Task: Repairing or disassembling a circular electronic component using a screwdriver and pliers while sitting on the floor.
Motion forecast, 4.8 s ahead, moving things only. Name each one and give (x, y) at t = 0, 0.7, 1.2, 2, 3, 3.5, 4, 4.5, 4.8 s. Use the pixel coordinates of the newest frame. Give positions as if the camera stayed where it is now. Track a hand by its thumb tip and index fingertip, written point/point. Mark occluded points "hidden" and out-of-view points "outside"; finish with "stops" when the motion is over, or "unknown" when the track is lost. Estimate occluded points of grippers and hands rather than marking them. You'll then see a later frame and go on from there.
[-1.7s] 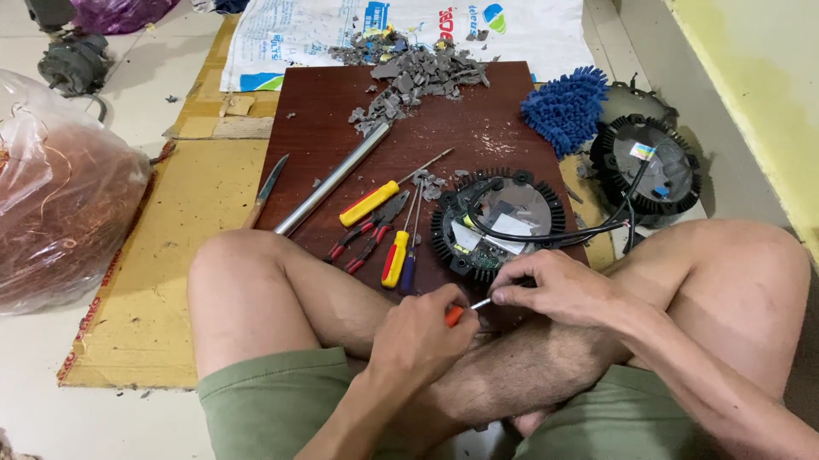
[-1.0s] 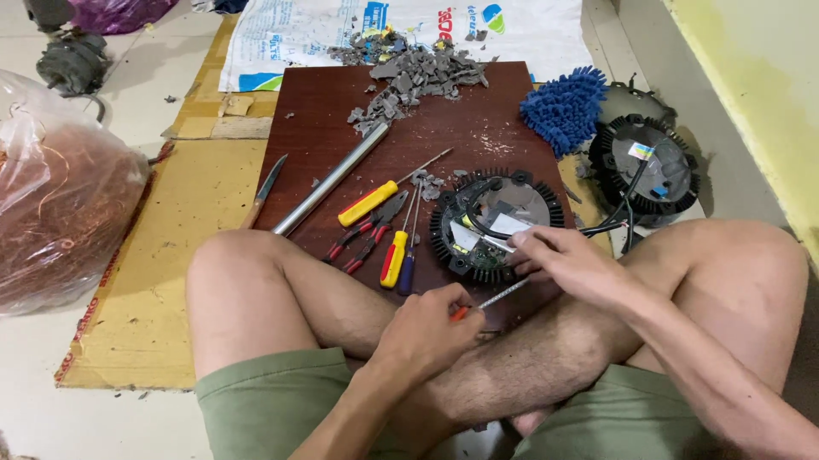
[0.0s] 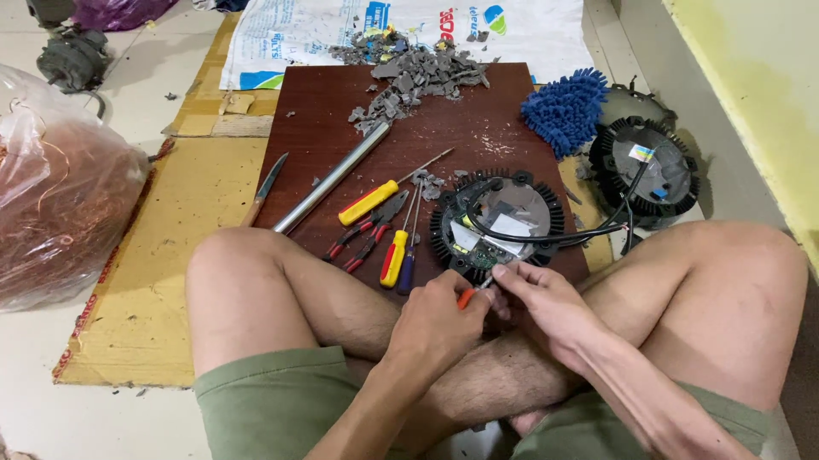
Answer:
orange and blue screwdriver: (467, 298) (444, 272) (416, 305) (329, 220) stops
short yellow and red screwdriver: (395, 253) (395, 253) (395, 253) (399, 247) (441, 289) (437, 298) (449, 301) (442, 301) (447, 322)
left hand: (482, 297)/(471, 296) (452, 263)/(455, 275) (431, 275)/(436, 287) (398, 254)/(381, 246) (448, 294)/(442, 285) (444, 303)/(438, 291) (446, 302)/(448, 313) (453, 306)/(430, 311) (451, 297)/(461, 311)
right hand: (492, 269)/(491, 286) (508, 248)/(487, 261) (494, 264)/(477, 268) (537, 195)/(550, 184) (535, 196)/(553, 185) (536, 198)/(551, 187) (535, 200)/(551, 186) (535, 201)/(543, 190) (534, 200)/(551, 186)

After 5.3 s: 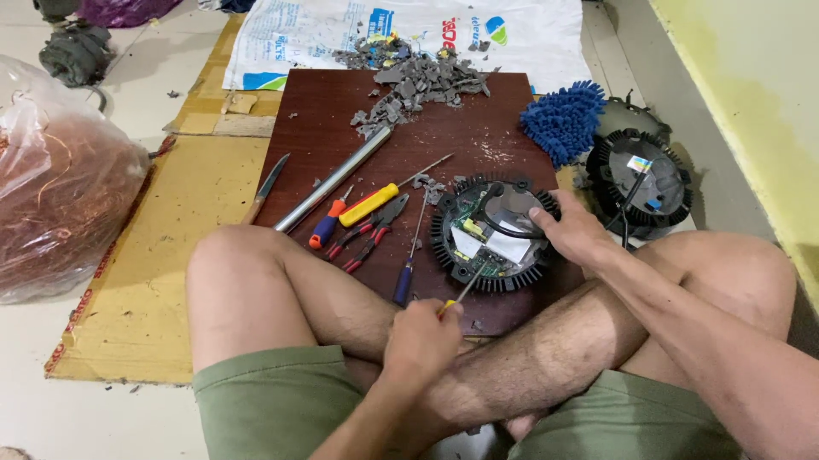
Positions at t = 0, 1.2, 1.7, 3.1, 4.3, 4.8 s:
short yellow and red screwdriver: (450, 305) (406, 237) (381, 253) (381, 253) (384, 227) (373, 228)
left hand: (456, 307)/(451, 322) (410, 253)/(395, 237) (459, 246)/(460, 246) (474, 250)/(470, 245) (378, 236)/(378, 246) (373, 238)/(362, 239)
right hand: (533, 209)/(547, 196) (541, 213)/(565, 212) (530, 214)/(556, 211) (536, 213)/(559, 209) (524, 211)/(547, 205) (523, 216)/(550, 209)

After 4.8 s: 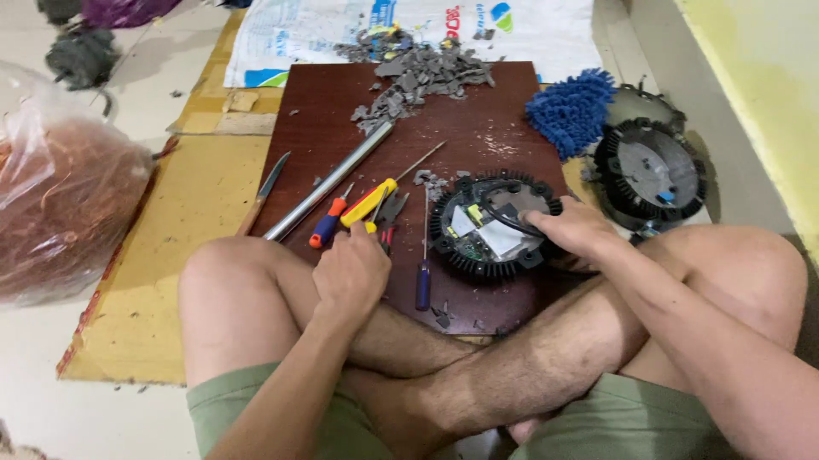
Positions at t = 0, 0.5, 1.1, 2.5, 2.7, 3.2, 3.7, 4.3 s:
short yellow and red screwdriver: (370, 229) (364, 255) stops
thin blue-handled screwdriver: (424, 275) (425, 247) (434, 265) (428, 275) (434, 282) (464, 298) (436, 275) (427, 272)
left hand: (370, 239)/(359, 241) (421, 268)/(414, 256) (426, 273)/(433, 269) (414, 288)/(427, 274) (432, 312)/(445, 291) (466, 305)/(459, 287) (429, 290)/(440, 277) (415, 285)/(429, 272)
right hand: (523, 215)/(553, 206) (513, 218)/(573, 203) (517, 198)/(544, 189) (509, 206)/(539, 192) (504, 203)/(538, 188) (512, 198)/(544, 192) (512, 201)/(543, 198) (503, 203)/(534, 195)

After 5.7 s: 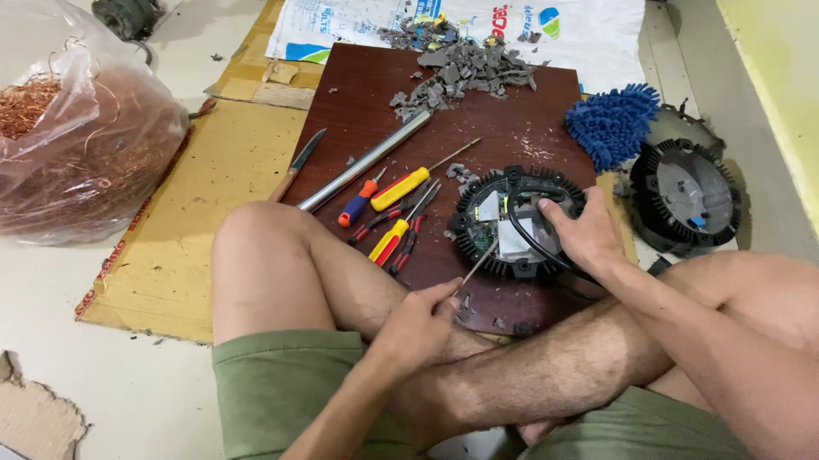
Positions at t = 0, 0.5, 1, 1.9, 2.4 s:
round black finned housing with circuit board and cable: (520, 224) (525, 219) (518, 222) (526, 218) (543, 220)
thin blue-handled screwdriver: (461, 285) (489, 269) (467, 267) (443, 254) (428, 260)
left hand: (453, 300)/(465, 281) (488, 287)/(491, 273) (463, 283)/(467, 271) (444, 266)/(440, 251) (393, 221)/(387, 220)
right hand: (543, 201)/(576, 198) (547, 201)/(580, 195) (533, 201)/(566, 193) (557, 203)/(578, 211) (559, 192)/(584, 179)

